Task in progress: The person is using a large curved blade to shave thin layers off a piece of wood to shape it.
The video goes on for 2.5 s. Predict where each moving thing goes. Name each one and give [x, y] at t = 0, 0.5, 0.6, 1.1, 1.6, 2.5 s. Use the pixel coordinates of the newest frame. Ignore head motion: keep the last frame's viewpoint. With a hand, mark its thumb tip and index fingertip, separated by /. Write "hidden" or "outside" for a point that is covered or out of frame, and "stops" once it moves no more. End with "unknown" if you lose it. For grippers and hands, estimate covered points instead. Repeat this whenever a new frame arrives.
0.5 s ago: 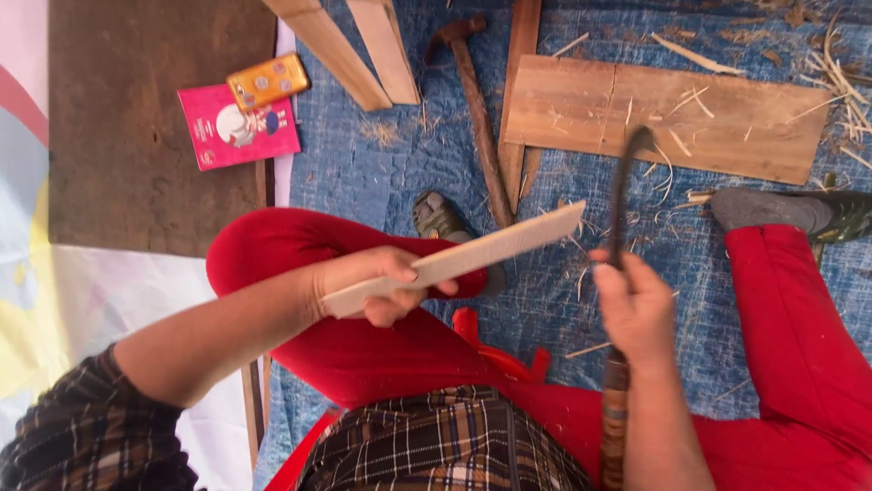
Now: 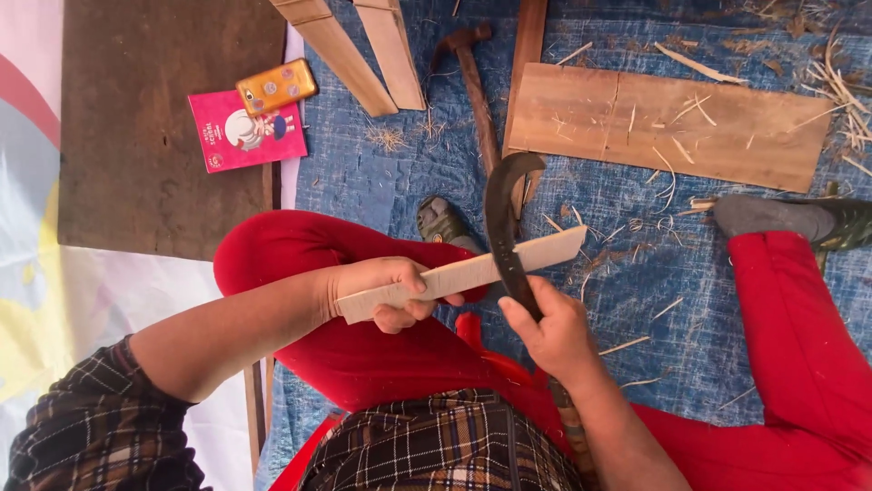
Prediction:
pale wooden slat: [463, 274] [453, 277] [455, 274] [459, 263] [465, 271] [361, 166]
curved billhook knife with wooden handle: [534, 321] [537, 321] [559, 320] [578, 315] [602, 319] [577, 289]
left hand: [418, 289]/[450, 303] [409, 290]/[444, 303] [416, 289]/[446, 300] [435, 297]/[441, 298] [416, 315]/[435, 273] [365, 178]/[355, 188]
right hand: [499, 303]/[506, 288] [511, 298]/[510, 299] [531, 283]/[530, 283] [554, 282]/[552, 281] [587, 272]/[578, 277] [550, 274]/[569, 281]

